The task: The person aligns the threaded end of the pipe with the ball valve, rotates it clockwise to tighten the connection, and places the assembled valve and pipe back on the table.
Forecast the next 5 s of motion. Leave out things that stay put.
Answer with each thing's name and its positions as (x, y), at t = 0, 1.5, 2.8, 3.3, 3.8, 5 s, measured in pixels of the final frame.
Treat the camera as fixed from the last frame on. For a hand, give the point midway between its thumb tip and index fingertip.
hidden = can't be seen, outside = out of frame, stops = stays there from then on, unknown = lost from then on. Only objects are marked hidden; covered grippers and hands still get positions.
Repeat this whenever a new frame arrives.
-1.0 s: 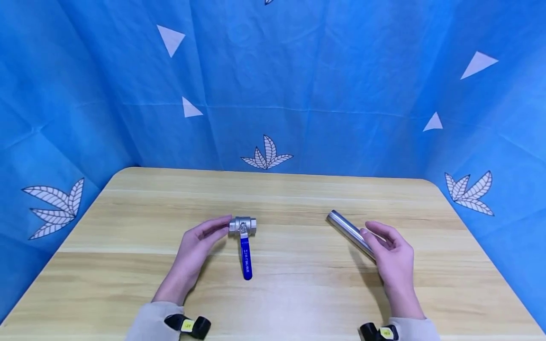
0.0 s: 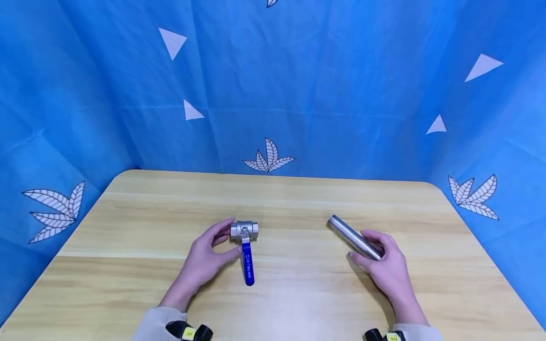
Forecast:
metal ball valve with blue handle: (245, 234) (244, 239) (251, 243) (250, 241) (251, 241) (260, 245)
threaded steel pipe: (355, 238) (351, 243) (328, 247) (322, 246) (321, 238) (309, 243)
left hand: (234, 234) (239, 240) (246, 243) (246, 240) (249, 238) (257, 241)
right hand: (353, 242) (355, 251) (338, 248) (334, 242) (334, 236) (322, 240)

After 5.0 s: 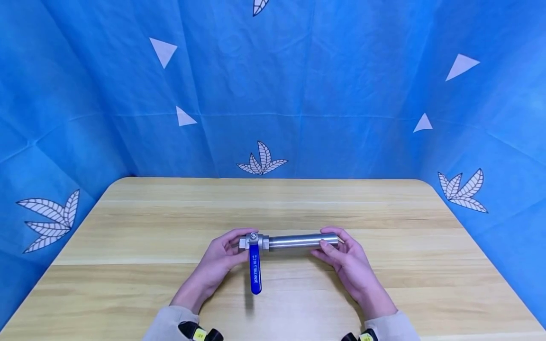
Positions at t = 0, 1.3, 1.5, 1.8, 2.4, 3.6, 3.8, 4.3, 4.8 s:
right hand: (316, 239) (315, 236) (313, 239) (312, 241) (312, 251) stops

